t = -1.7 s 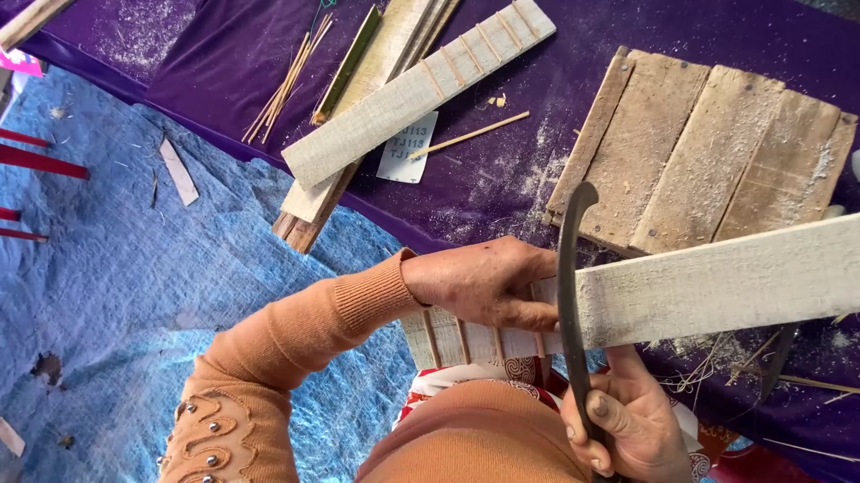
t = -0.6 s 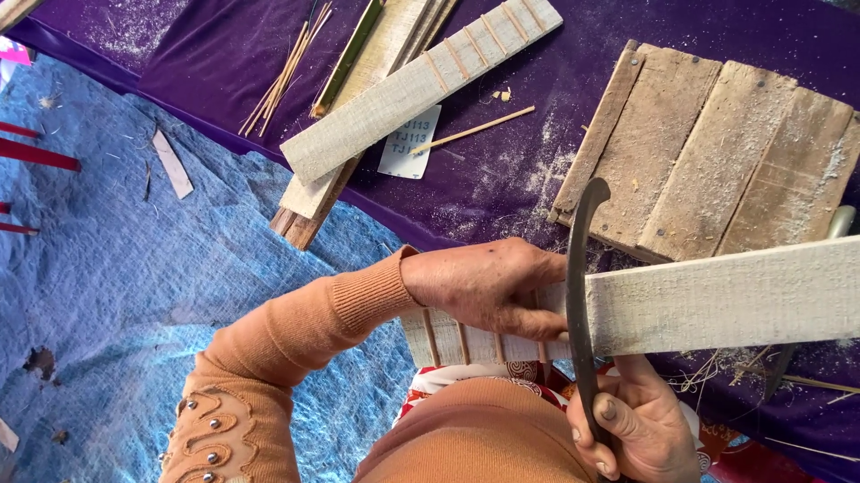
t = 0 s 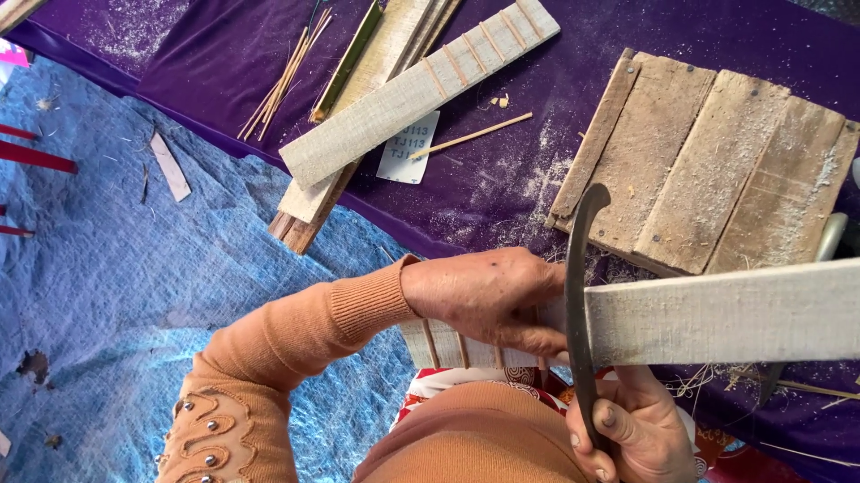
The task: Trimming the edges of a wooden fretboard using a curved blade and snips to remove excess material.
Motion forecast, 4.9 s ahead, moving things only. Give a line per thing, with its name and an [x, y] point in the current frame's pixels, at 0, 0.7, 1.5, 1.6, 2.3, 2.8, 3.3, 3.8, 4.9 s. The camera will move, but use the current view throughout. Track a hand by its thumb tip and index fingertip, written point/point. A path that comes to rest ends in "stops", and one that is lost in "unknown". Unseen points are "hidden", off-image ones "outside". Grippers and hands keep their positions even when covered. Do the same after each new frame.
pale wooden fretboard: [645, 323] [660, 340] [648, 323] [648, 322] [650, 344] [643, 373] [647, 374] [658, 367] [671, 354]
curved hooked blade: [578, 322] [586, 331] [582, 324] [582, 323] [574, 332] [570, 349] [577, 347] [579, 344] [595, 335]
left hand: [568, 361]/[584, 328] [576, 369]/[581, 342] [571, 357]/[577, 330] [573, 356]/[575, 322] [567, 371]/[573, 339] [558, 403]/[566, 364] [566, 399]/[571, 370] [577, 396]/[593, 366] [591, 383]/[604, 352]
right hand: [598, 407]/[594, 326] [606, 415]/[596, 353] [599, 406]/[596, 349] [600, 407]/[595, 341] [593, 414]/[569, 416] [588, 435]/[563, 413] [592, 427]/[573, 455] [600, 419]/[572, 407] [615, 406]/[578, 372]

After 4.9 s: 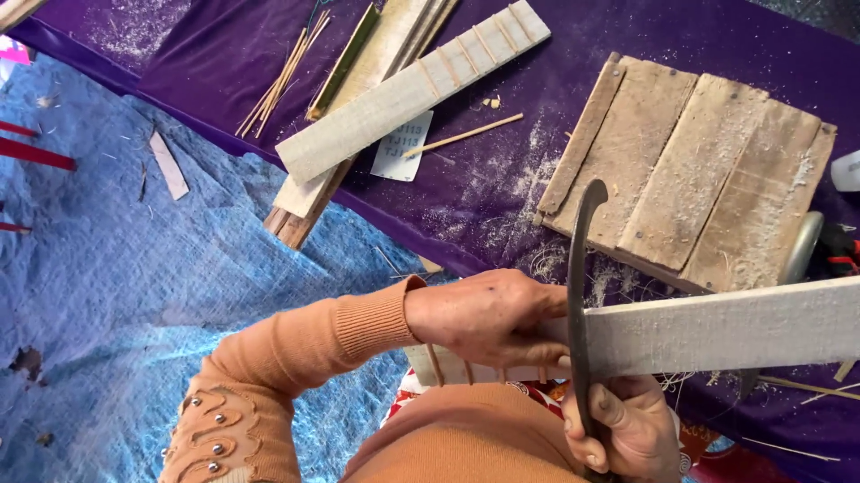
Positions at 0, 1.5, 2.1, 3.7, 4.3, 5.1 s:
pale wooden fretboard: [645, 338] [641, 342] [628, 370] [658, 306] [656, 164] [602, 203]
curved hooked blade: [578, 326] [566, 328] [551, 338] [605, 337] [686, 325] [826, 304]
left hand: [569, 366]/[583, 339] [559, 365]/[564, 349] [548, 400]/[553, 367] [582, 348]/[573, 323] [604, 290]/[618, 243] [653, 262]/[636, 232]
right hand: [595, 394]/[562, 362] [586, 404]/[558, 384] [574, 415]/[552, 441] [625, 403]/[592, 394] [855, 391]/[830, 382] [760, 374]/[732, 439]

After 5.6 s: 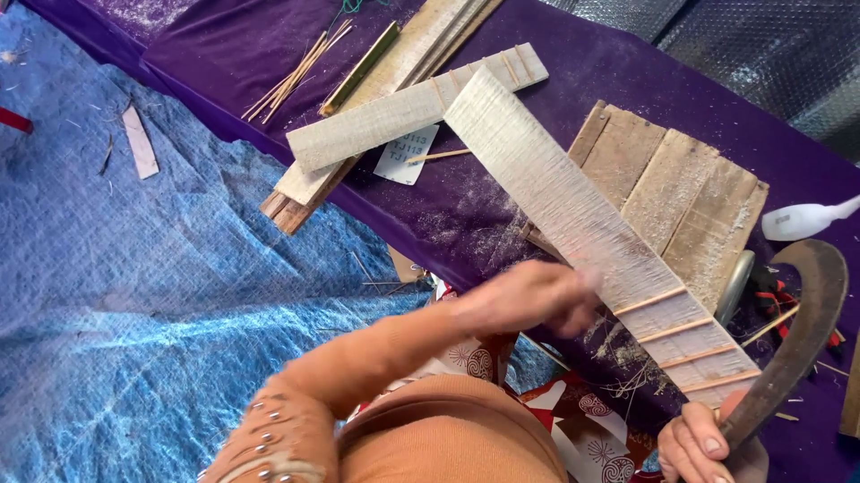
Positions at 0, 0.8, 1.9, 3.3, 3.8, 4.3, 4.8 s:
pale wooden fretboard: [598, 241] [621, 295] [651, 350] [645, 356] [645, 355] [654, 357] [663, 357]
curved hooked blade: [806, 338] hidden [615, 343] [609, 342] [611, 341] [618, 344] [622, 345]
left hand: [589, 285]/[591, 315] [584, 297]/[551, 285] [619, 338]/[603, 321] [611, 346]/[595, 322] [610, 346]/[602, 323] [619, 347]/[603, 327] [627, 345]/[607, 325]
right hand: [738, 395]/[715, 453] [783, 442]/[790, 408] [613, 439]/[622, 346] [607, 431]/[598, 367] [610, 431]/[600, 372] [616, 429]/[602, 366] [620, 433]/[603, 385]

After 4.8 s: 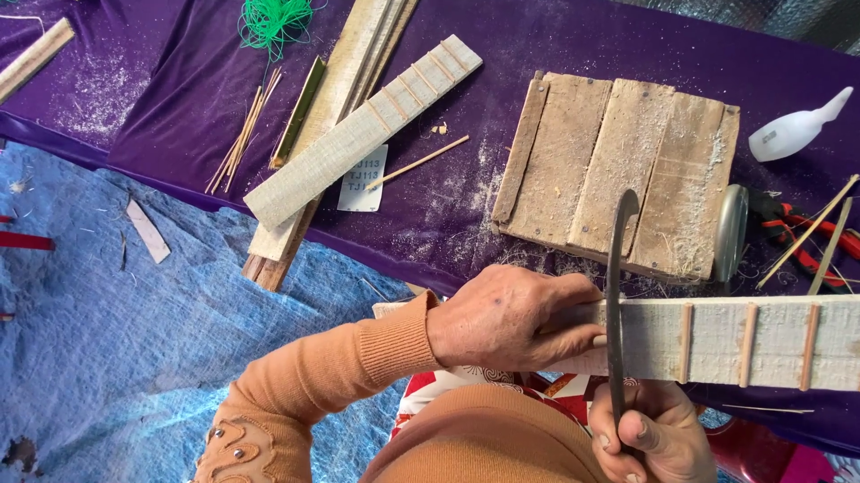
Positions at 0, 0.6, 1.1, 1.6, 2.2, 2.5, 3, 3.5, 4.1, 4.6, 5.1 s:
pale wooden fretboard: [641, 339] [652, 366] [653, 377] [639, 362] [639, 357] [639, 357] [643, 354] [646, 347] [638, 336] [631, 335] [632, 347]
curved hooked blade: [613, 326] [622, 339] [619, 342] [605, 329] [596, 327] [595, 327] [597, 325] [598, 323] [597, 323] [594, 324] [592, 329]
left hand: [599, 335]/[579, 316] [612, 360]/[579, 335] [604, 376]/[569, 353] [597, 361]/[577, 332] [594, 351]/[579, 327] [593, 351]/[579, 325] [593, 349]/[575, 325] [596, 343]/[579, 316] [590, 332]/[575, 309] [584, 331]/[568, 307] [584, 342]/[567, 320]
right hand: [629, 422]/[603, 372] [638, 447]/[614, 462] [633, 449]/[610, 466] [618, 422]/[605, 394] [614, 418]/[595, 420] [613, 419]/[595, 399] [614, 419]/[595, 426] [617, 422]/[586, 391] [616, 420]/[585, 383] [611, 419]/[579, 379] [608, 430]/[582, 370]

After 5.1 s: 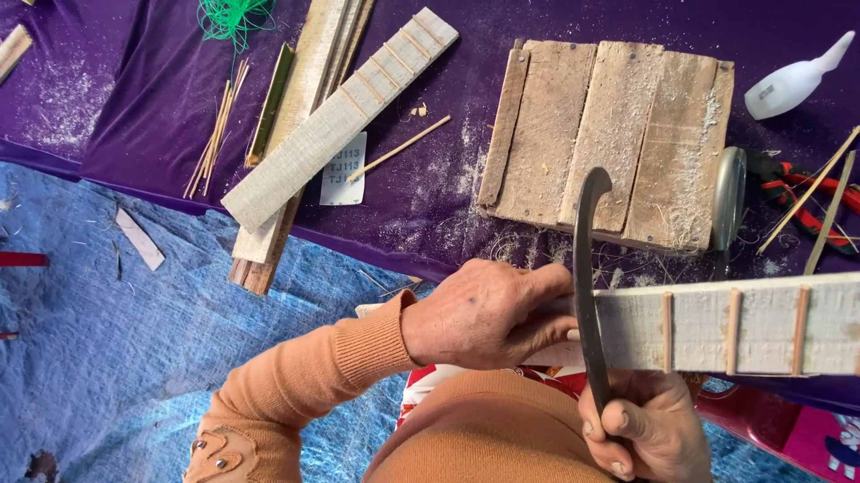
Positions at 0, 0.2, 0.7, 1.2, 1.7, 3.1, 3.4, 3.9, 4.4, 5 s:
pale wooden fretboard: [626, 330] [626, 342] [628, 366] [622, 372] [625, 352] [642, 372] [643, 352] [647, 360] [651, 340] [633, 299]
curved hooked blade: [586, 311] [585, 317] [588, 327] [583, 327] [583, 315] [601, 325] [609, 317] [605, 320] [609, 310] [602, 300]
left hand: [576, 329]/[558, 306] [574, 338]/[568, 315] [576, 371]/[556, 334] [573, 383]/[544, 359] [573, 349]/[565, 331] [592, 377]/[558, 352] [599, 351]/[571, 333] [596, 354]/[583, 328] [600, 335]/[589, 312] [590, 302]/[556, 291]
right hand: [607, 414]/[578, 353] [604, 421]/[584, 414] [601, 433]/[590, 449] [597, 428]/[594, 448] [603, 407]/[585, 370] [616, 426]/[606, 451] [627, 402]/[608, 373] [621, 404]/[607, 404] [627, 397]/[601, 360] [624, 402]/[603, 307]

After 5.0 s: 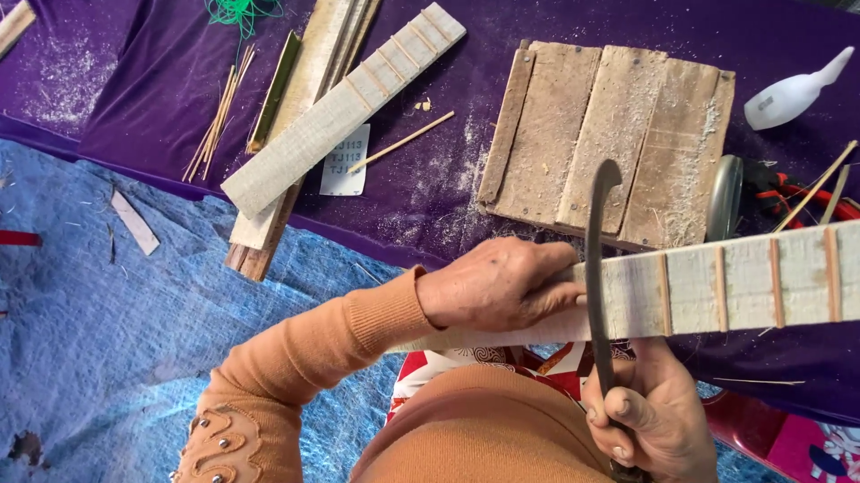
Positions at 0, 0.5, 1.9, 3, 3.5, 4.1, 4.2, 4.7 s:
pale wooden fretboard: [626, 297] [621, 298] [618, 304] [618, 339] [632, 360] [619, 370] [622, 361] [612, 347]
curved hooked blade: [595, 298] [590, 297] [587, 300] [586, 314] [595, 325] [598, 321] [600, 313] [578, 311]
left hand: [583, 298]/[551, 287] [577, 296]/[551, 285] [571, 301]/[557, 284] [573, 345]/[546, 321] [585, 371]/[554, 335] [581, 379]/[542, 345] [576, 364]/[544, 337] [565, 345]/[556, 322]
right hand: [612, 397]/[596, 305] [608, 397]/[595, 318] [603, 398]/[590, 329] [601, 413]/[583, 429] [613, 426]/[594, 441] [614, 418]/[593, 433] [614, 413]/[593, 429] [598, 398]/[575, 364]

